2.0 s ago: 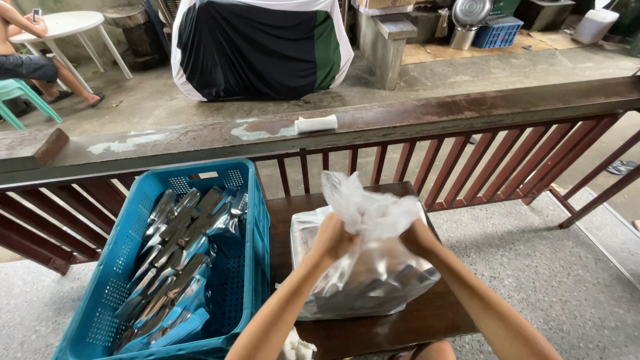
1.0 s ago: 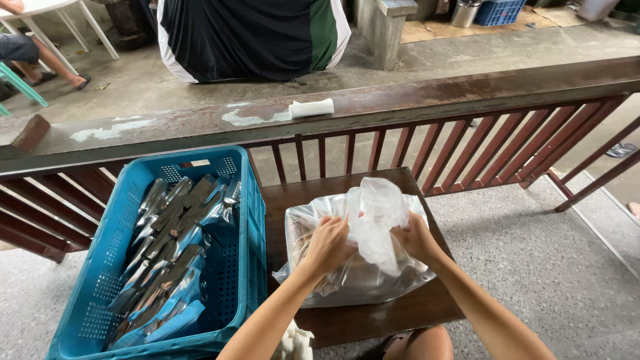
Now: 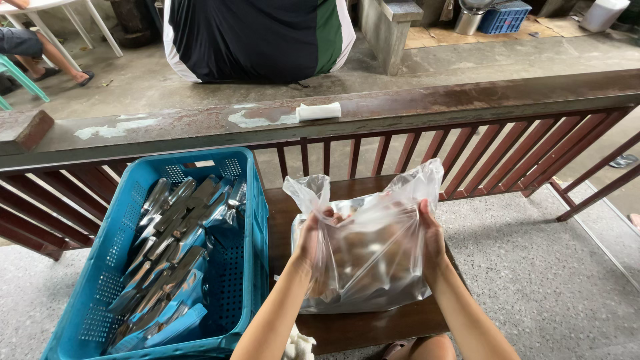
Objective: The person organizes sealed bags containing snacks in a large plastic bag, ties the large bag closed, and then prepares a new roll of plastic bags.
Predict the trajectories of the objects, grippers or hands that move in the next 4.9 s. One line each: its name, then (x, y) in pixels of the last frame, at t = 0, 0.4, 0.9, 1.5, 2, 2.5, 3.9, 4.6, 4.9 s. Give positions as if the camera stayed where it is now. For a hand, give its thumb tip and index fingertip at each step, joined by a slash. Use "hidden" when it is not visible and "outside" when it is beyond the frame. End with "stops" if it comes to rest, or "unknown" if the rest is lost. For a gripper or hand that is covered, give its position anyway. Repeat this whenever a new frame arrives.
left hand: (318, 205)/(332, 207) (354, 211)/(366, 216) (359, 224)/(360, 233) (376, 248)/(379, 232) (373, 242)/(377, 232) (372, 241)/(375, 232) (365, 211)/(371, 210) (376, 232)/(373, 228) (374, 236)/(377, 233)
right hand: (424, 199)/(395, 199) (418, 201)/(408, 219) (408, 215)/(397, 205) (422, 252)/(444, 198) (455, 196)/(434, 206) (393, 245)/(404, 206) (389, 227)/(388, 236) (407, 206)/(402, 202) (579, 196)/(573, 179)

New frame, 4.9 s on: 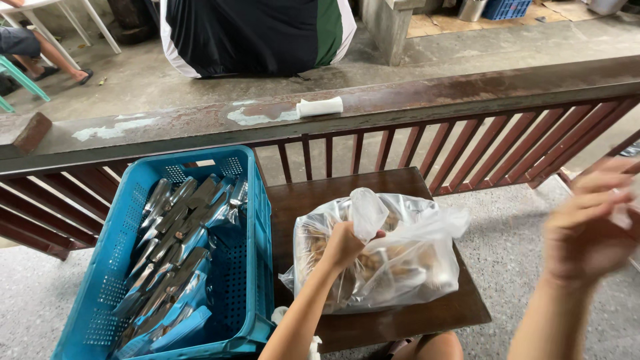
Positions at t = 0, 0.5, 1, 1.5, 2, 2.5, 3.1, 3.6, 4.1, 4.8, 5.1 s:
left hand: (380, 235)/(382, 232) (381, 228)/(383, 222) (357, 209)/(364, 220) (375, 217)/(380, 221) (358, 206)/(369, 222) (358, 219)/(355, 215) (372, 219)/(358, 211) (371, 209)/(370, 217) (372, 214)/(369, 213) (343, 226)/(351, 211) (393, 249)/(391, 239)
right hand: (598, 195)/(592, 177) (399, 217)/(388, 224) (396, 213)/(395, 231) (379, 224)/(378, 222) (371, 247)/(372, 220) (376, 201)/(372, 219) (372, 235)/(365, 239) (376, 234)/(367, 234) (380, 227)/(383, 217) (407, 259)/(407, 270) (398, 215)/(406, 235)

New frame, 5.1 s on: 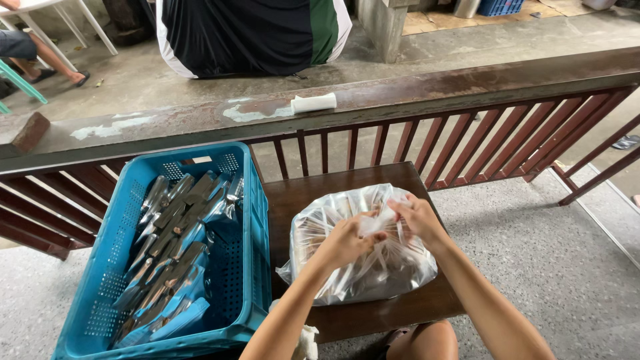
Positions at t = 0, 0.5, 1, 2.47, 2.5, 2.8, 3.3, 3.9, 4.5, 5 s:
left hand: (384, 234)/(382, 225) (363, 210)/(364, 218) (384, 212)/(392, 182) (358, 227)/(348, 224) (358, 227)/(348, 224) (357, 229)/(349, 222) (360, 233)/(359, 219) (364, 224)/(366, 226) (358, 222)/(360, 224) (352, 217)/(354, 219)
right hand: (391, 203)/(399, 222) (361, 226)/(368, 214) (364, 216)/(359, 207) (364, 232)/(351, 216) (364, 232)/(351, 217) (358, 227)/(356, 225) (373, 226)/(376, 218) (376, 226)/(374, 222) (360, 233)/(361, 228) (355, 241)/(367, 243)

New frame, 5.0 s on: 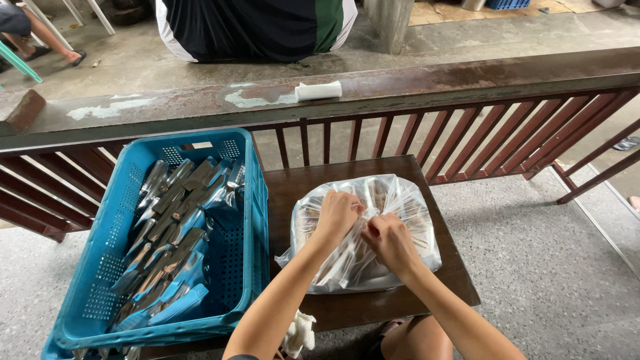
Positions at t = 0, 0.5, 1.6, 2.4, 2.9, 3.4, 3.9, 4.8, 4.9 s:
large translucent plastic bag of snack packs: (365, 233) (369, 236) (366, 235) (368, 233) (364, 217) (347, 172) (340, 152) stops
left hand: (358, 207)/(360, 209) (355, 220)/(365, 218) (365, 210)/(364, 211) (277, 264)/(293, 270) (295, 247)/(315, 236) (284, 205)/(301, 198) (279, 186)/(298, 179) (297, 102)/(301, 91) (299, 95)/(304, 84)
right hand: (361, 232)/(373, 234) (360, 237)/(381, 238) (363, 232)/(370, 236) (441, 260)/(420, 257) (425, 237)/(401, 234) (403, 183)/(385, 186) (392, 159)/(372, 160) (348, 287)/(352, 256) (348, 286)/(352, 256)

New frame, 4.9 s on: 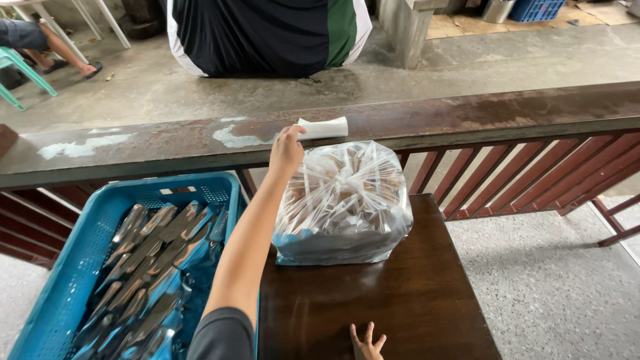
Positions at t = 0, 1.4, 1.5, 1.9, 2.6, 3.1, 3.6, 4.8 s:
white roll of plastic bags: (323, 128) (293, 296) (309, 327) outside outside outside outside outside
left hand: (296, 144)/(301, 131) (281, 302)/(290, 299) (295, 339)/(300, 329) outside/(288, 352) outside outside outside outside
right hand: outside/(354, 320) (344, 329)/(336, 326) (348, 329)/(314, 345) outside/(386, 350) outside outside outside outside

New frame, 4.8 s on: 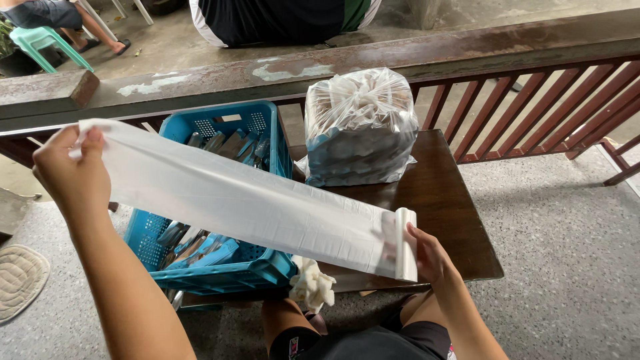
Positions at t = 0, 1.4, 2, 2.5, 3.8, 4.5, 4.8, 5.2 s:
white roll of plastic bags: (405, 244) (424, 240) (427, 239) (418, 248) (431, 257) (431, 257) (490, 241) (451, 212)
flat folded translucent plastic bag: (235, 200) (229, 233) (225, 243) (252, 256) (239, 264) (252, 272) (251, 265) (255, 271)
left hand: (94, 136)/(93, 136) (56, 202)/(45, 203) (41, 225)/(32, 222) (263, 219)/(272, 200) (380, 225)/(376, 225) (391, 242)/(397, 242) (363, 232)/(367, 232) (374, 228)/(374, 228)
right hand: (410, 226)/(393, 227) (425, 224)/(409, 227) (426, 219)/(409, 217) (409, 243)/(395, 210) (416, 240)/(421, 219) (419, 238)/(419, 228) (482, 218)/(484, 210) (442, 197)/(448, 179)

